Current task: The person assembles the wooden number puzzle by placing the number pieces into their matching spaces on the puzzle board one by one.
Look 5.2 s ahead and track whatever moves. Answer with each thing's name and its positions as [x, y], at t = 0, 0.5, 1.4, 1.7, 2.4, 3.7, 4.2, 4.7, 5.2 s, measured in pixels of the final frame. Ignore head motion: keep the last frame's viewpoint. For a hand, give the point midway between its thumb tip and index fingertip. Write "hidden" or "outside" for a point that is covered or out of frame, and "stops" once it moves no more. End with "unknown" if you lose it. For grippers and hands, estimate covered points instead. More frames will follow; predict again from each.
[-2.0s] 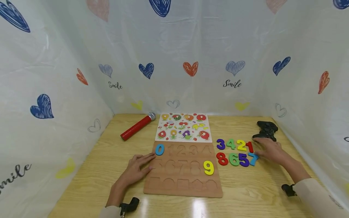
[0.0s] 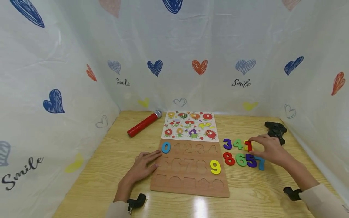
red wooden number 1: [249, 145] [244, 147] [232, 145] [229, 144] [219, 145] [207, 146] [203, 146] [198, 146] [194, 146]
right hand: [250, 149] [244, 150] [232, 148] [229, 148] [220, 148] [206, 148] [202, 149] [197, 150] [193, 149]

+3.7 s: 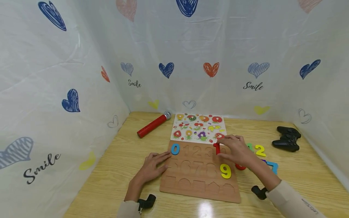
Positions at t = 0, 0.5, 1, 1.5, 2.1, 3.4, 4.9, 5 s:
red wooden number 1: [217, 148] [213, 148] [209, 148] [204, 148] [200, 149] [190, 149] [187, 150] [187, 150]
right hand: [217, 151] [213, 151] [207, 152] [203, 152] [198, 152] [188, 153] stops

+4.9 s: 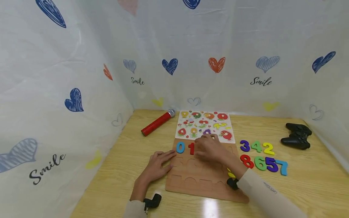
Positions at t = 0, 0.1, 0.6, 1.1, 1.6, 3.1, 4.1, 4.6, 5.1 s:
right hand: [194, 150] [196, 151] [211, 154] [223, 154] [235, 155] [260, 153] [267, 151] stops

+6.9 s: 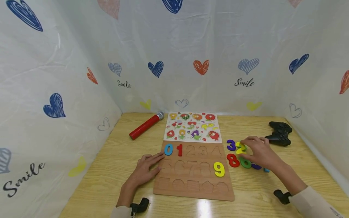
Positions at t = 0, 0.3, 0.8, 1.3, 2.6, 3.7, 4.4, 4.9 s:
yellow wooden number 2: [241, 148] [238, 149] [232, 150] [226, 149] [213, 149] [202, 149] [196, 149] [192, 149]
right hand: [240, 151] [237, 152] [231, 152] [224, 153] [211, 153] [200, 153] [193, 153] [190, 152]

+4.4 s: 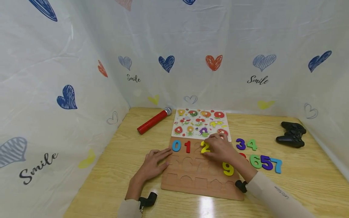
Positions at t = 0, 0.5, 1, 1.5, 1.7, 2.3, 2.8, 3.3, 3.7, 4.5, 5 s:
right hand: [202, 150] [199, 150] [196, 150] [203, 149] [207, 148] [221, 148] [231, 147] [236, 147] [239, 145] stops

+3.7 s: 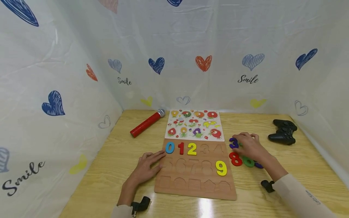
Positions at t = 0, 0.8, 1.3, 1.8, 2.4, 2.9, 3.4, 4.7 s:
purple wooden number 3: [234, 143] [234, 143] [232, 143] [229, 145] [227, 145] [225, 146] [221, 147] [214, 148]
right hand: [232, 145] [232, 144] [231, 145] [228, 146] [226, 147] [223, 148] [220, 149] [212, 150]

